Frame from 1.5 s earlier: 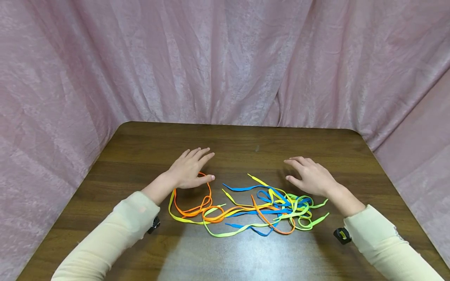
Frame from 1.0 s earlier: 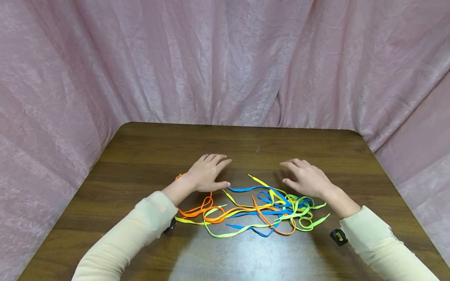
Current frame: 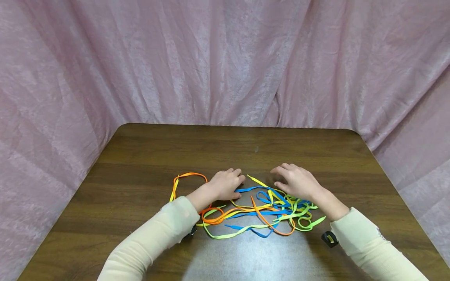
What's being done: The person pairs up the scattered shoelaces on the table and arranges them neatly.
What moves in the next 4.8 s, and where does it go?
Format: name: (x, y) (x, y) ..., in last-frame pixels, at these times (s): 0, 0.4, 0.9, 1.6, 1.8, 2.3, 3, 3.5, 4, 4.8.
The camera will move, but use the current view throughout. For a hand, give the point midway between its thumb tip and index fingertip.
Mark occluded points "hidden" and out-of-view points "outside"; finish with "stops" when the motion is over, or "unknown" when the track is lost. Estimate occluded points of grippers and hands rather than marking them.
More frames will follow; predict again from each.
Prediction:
blue shoelace: (276, 200) (276, 199) (275, 199) (265, 193) (264, 192) (261, 183) (256, 182) (250, 181) (243, 179) (233, 175)
left hand: (240, 190) (235, 192) (235, 187) (235, 180) (232, 180) (222, 178) (204, 177) (193, 177) (180, 174) (161, 171)
right hand: (271, 178) (269, 180) (265, 180) (258, 186) (259, 187) (263, 185) (274, 185) (280, 185) (287, 184) (296, 182)

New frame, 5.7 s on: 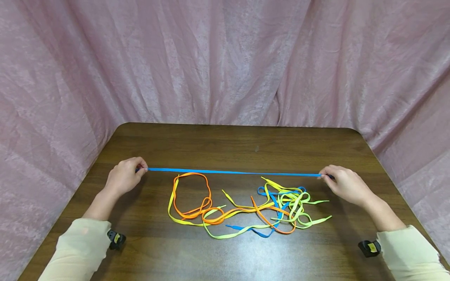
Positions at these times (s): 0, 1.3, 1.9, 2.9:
blue shoelace: (233, 173) (238, 166) (242, 158) (242, 149)
left hand: (145, 170) (145, 162) (150, 155) (155, 146)
right hand: (318, 177) (330, 167) (331, 158) (325, 150)

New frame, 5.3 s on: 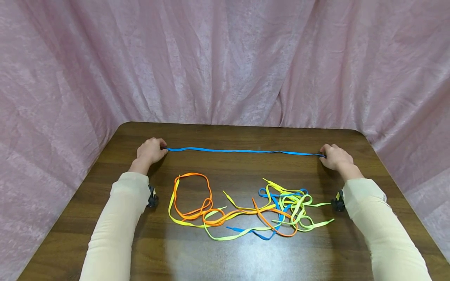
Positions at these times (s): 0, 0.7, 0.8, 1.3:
left hand: (165, 148) (176, 150) (179, 151) (194, 160)
right hand: (318, 154) (313, 159) (312, 159) (307, 164)

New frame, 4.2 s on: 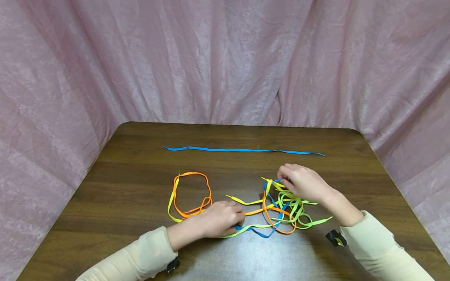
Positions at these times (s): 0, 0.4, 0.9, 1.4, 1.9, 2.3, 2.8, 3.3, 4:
blue shoelace: (281, 213) (282, 213) (281, 208) (267, 203) (259, 200) (258, 200) (258, 200) (259, 200) (282, 189)
left hand: (233, 225) (233, 226) (227, 219) (198, 203) (184, 201) (188, 201) (219, 195) (250, 190) (276, 190)
right hand: (279, 180) (283, 176) (291, 168) (301, 164) (302, 168) (300, 170) (298, 168) (302, 169) (304, 166)

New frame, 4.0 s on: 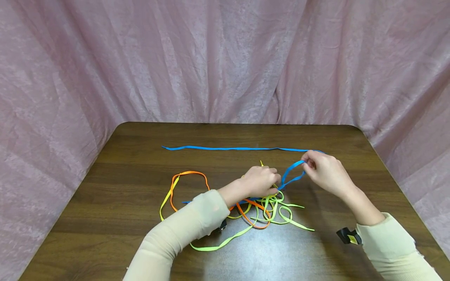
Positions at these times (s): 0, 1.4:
blue shoelace: (281, 187) (268, 180)
left hand: (274, 188) (258, 182)

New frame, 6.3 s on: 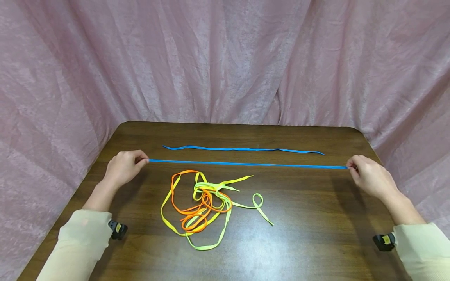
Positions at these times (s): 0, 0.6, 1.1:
blue shoelace: (248, 165) (245, 159) (243, 155)
left hand: (147, 161) (151, 155) (152, 152)
right hand: (347, 168) (337, 163) (331, 158)

